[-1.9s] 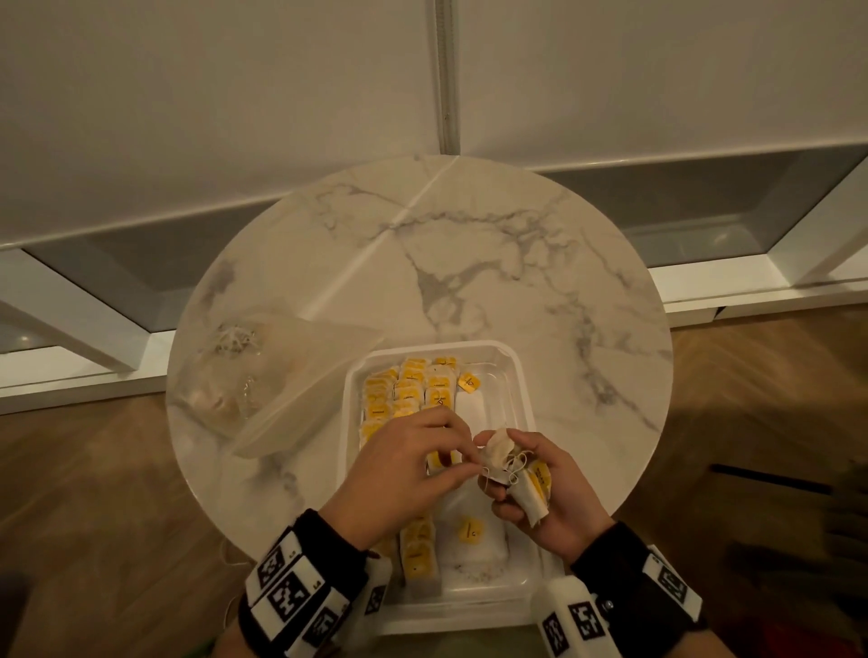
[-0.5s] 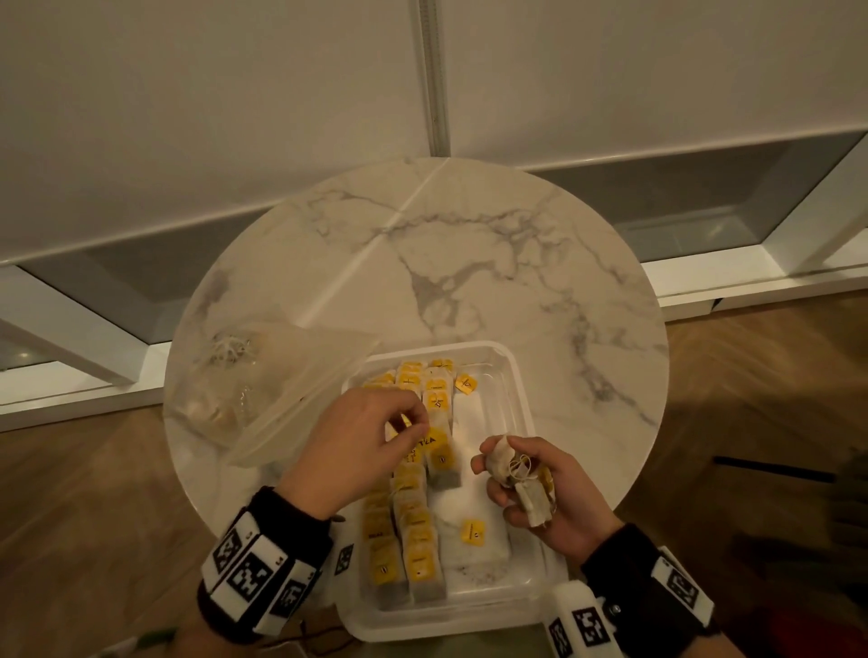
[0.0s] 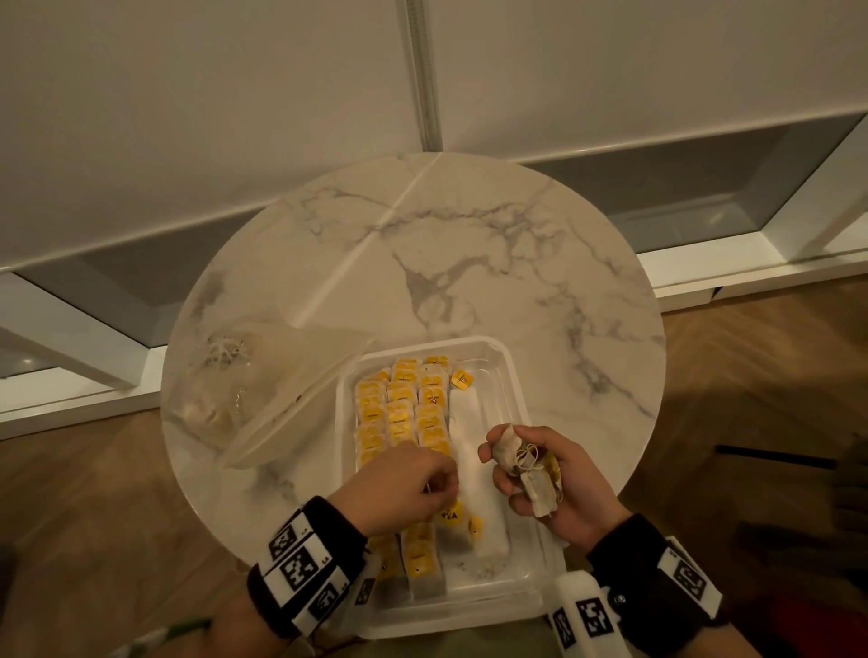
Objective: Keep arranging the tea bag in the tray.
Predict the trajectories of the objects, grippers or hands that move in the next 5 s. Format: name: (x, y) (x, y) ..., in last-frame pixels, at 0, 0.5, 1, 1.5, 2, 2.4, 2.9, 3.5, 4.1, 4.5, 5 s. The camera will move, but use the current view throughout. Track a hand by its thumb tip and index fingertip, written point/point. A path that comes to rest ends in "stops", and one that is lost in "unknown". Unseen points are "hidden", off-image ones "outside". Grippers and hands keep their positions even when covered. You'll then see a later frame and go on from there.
small bunch of tea bags: (528, 471) (528, 473) (525, 475) (521, 479) (508, 488) (508, 492) (523, 485) stops
yellow-tagged tea bag: (452, 516) (439, 471) hidden hidden hidden hidden (435, 469) stops
yellow-tagged tea bag: hidden hidden hidden hidden (481, 453) (459, 447) (450, 436) (457, 487) (456, 505) (448, 488) hidden
left hand: (454, 495)/(453, 500) (446, 441)/(445, 439) (456, 478)/(456, 479) (462, 452)/(464, 456) (482, 459)/(469, 470) (447, 446)/(447, 454) (447, 431)/(445, 436) (457, 478)/(453, 486) (452, 486)/(446, 483) (443, 466)/(441, 459) (451, 515)/(452, 505)
right hand: (513, 433)/(486, 442) (509, 436)/(484, 446) (507, 433)/(481, 448) (508, 431)/(475, 455) (484, 428)/(465, 463) (471, 452)/(461, 455) (495, 429)/(476, 443) (506, 434)/(487, 450) (506, 439)/(488, 452) (503, 443)/(486, 454) (499, 444)/(484, 457)

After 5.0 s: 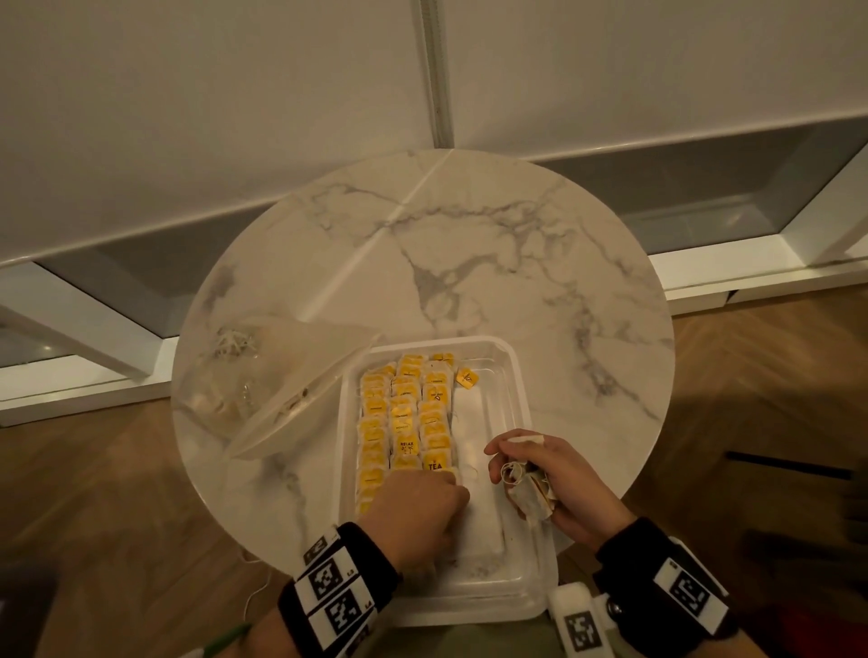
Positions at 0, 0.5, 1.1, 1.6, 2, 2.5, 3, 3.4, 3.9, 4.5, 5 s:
small bunch of tea bags: (528, 488) (519, 490) (495, 506) (501, 508) (501, 517) (499, 514) (520, 523) hidden hidden hidden hidden
yellow-tagged tea bag: hidden hidden hidden (445, 452) (447, 452) (440, 486) (444, 463) (450, 467) (453, 474) (452, 508) (449, 496)
left hand: (452, 512)/(454, 503) (467, 476)/(465, 477) (479, 469)/(469, 474) (427, 442)/(424, 447) (429, 445)/(428, 452) (469, 494)/(473, 469) (437, 463)/(441, 463) (441, 459)/(444, 452) (447, 468)/(447, 464) (446, 484)/(445, 482) (449, 469)/(446, 457)
right hand: (502, 443)/(486, 456) (496, 432)/(473, 459) (473, 428)/(450, 504) (454, 458)/(451, 479) (445, 468)/(467, 510) (461, 468)/(458, 519) (461, 472)/(466, 497) (445, 491)/(441, 500) (444, 493)/(440, 497) (470, 488)/(465, 491) (473, 480)/(470, 488)

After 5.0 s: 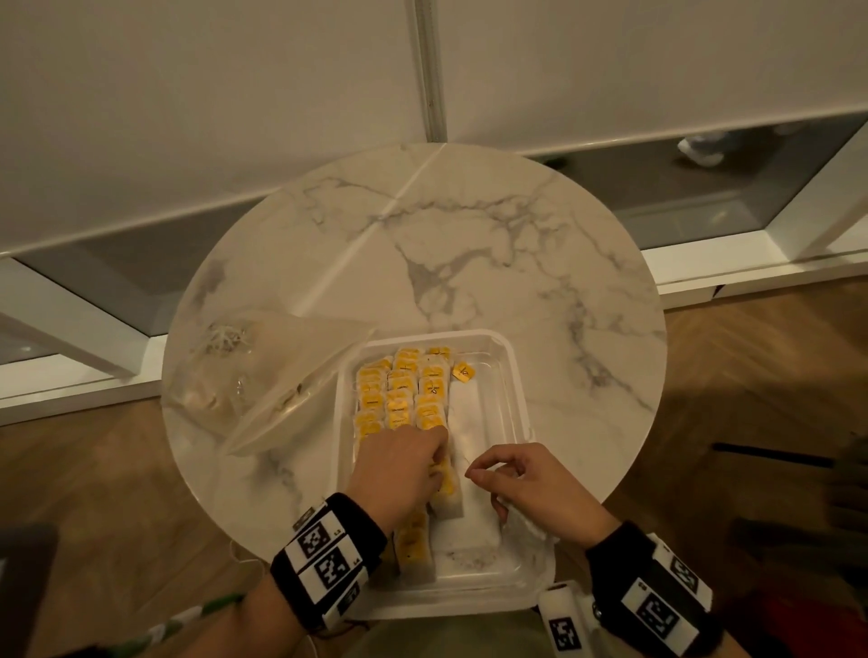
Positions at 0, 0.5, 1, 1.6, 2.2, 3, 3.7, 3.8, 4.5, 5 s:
small bunch of tea bags: hidden (522, 516) (507, 504) (481, 481) (466, 489) (478, 500) (465, 496) (469, 496) (482, 515) (494, 512)
yellow-tagged tea bag: hidden hidden hidden (469, 460) (459, 466) (461, 470) (450, 460) (451, 455) (417, 442) (451, 523)
left hand: (446, 462)/(443, 450) (451, 494)/(447, 489) (497, 477)/(479, 484) (460, 450)/(454, 465) (451, 461)/(457, 441) (470, 482)/(474, 443) (438, 448)/(445, 444) (453, 464)/(453, 440) (417, 442)/(418, 445) (455, 514)/(454, 501)
right hand: (470, 472)/(467, 479) (470, 469)/(467, 481) (467, 433)/(461, 473) (468, 447)/(457, 449) (457, 487)/(451, 458) (464, 481)/(454, 451) (451, 479)/(441, 458) (455, 477)/(443, 456) (462, 512)/(456, 486) (482, 510)/(475, 488)

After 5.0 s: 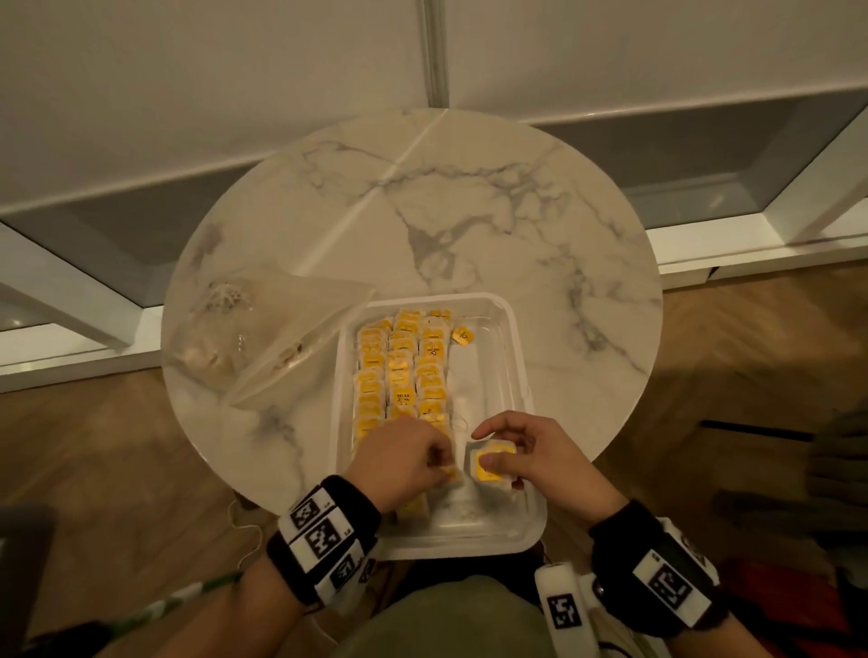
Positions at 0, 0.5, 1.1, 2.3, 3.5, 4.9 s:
small bunch of tea bags: (491, 461) (496, 466) (484, 463) (426, 453) hidden hidden
yellow-tagged tea bag: (449, 473) (445, 464) (437, 448) (437, 448) (437, 448) hidden
left hand: (453, 466)/(452, 454) (442, 445)/(439, 432) (442, 459)/(445, 446) (411, 455)/(408, 448) (380, 446)/(373, 440) (366, 445)/(377, 437)
right hand: (479, 460)/(473, 440) (483, 462)/(478, 445) (476, 458)/(471, 442) (427, 447)/(427, 432) (464, 460)/(476, 454) (450, 464)/(453, 457)

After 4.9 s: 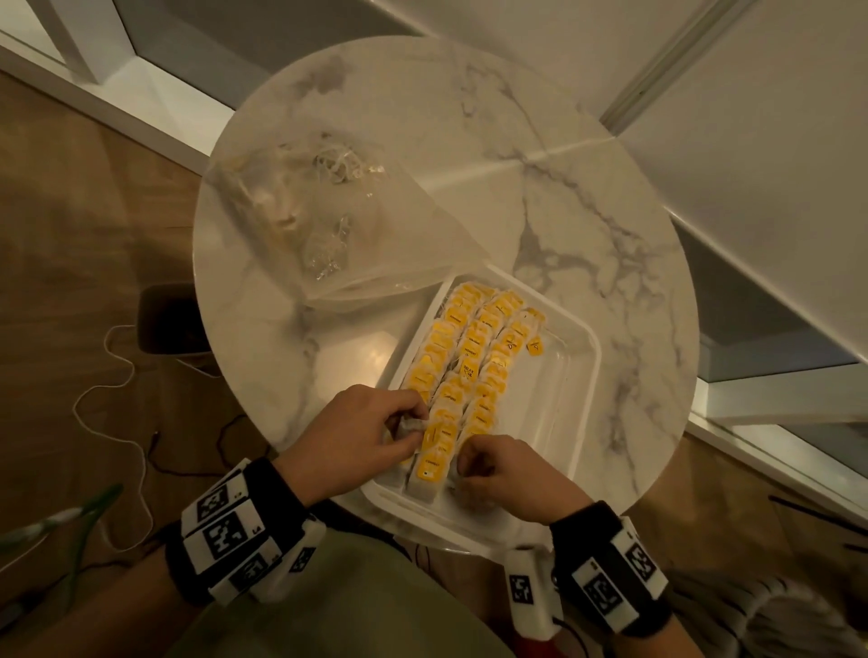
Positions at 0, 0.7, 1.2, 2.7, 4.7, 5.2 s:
yellow-tagged tea bag: (414, 427) (465, 450) (463, 509) hidden hidden hidden
clear plastic bag: (342, 221) (342, 221) (342, 221) (347, 208) (319, 196) (334, 200)
left hand: (426, 437)/(429, 428) (458, 454)/(459, 444) (430, 439)/(433, 437) (367, 245)/(371, 229) (225, 135)/(239, 154) (250, 148)/(250, 169)
right hand: (459, 482)/(463, 476) (477, 451)/(485, 455) (468, 509)/(481, 506) (424, 311)/(407, 283) unknown

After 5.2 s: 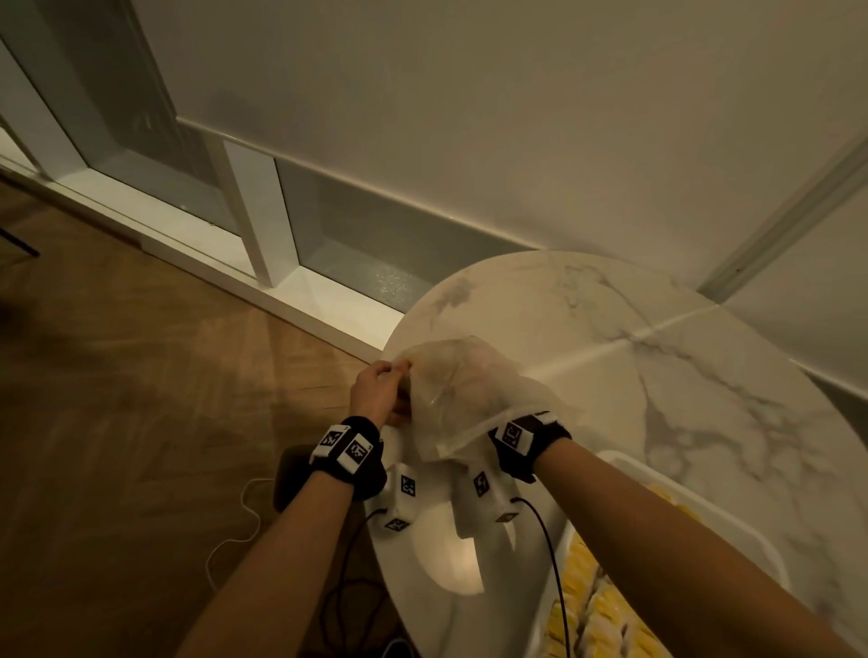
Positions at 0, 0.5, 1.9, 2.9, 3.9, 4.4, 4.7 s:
clear plastic bag: (468, 393) (471, 397) (514, 409) (494, 394) (498, 409) stops
large bunch of tea bags: hidden (480, 423) (596, 445) outside (741, 633) outside outside
left hand: (407, 362)/(405, 377) (404, 365)/(403, 375) (557, 420)/(554, 389) (528, 413)/(499, 383) (750, 615)/(788, 622) (759, 624)/(798, 629) (760, 612)/(799, 619)

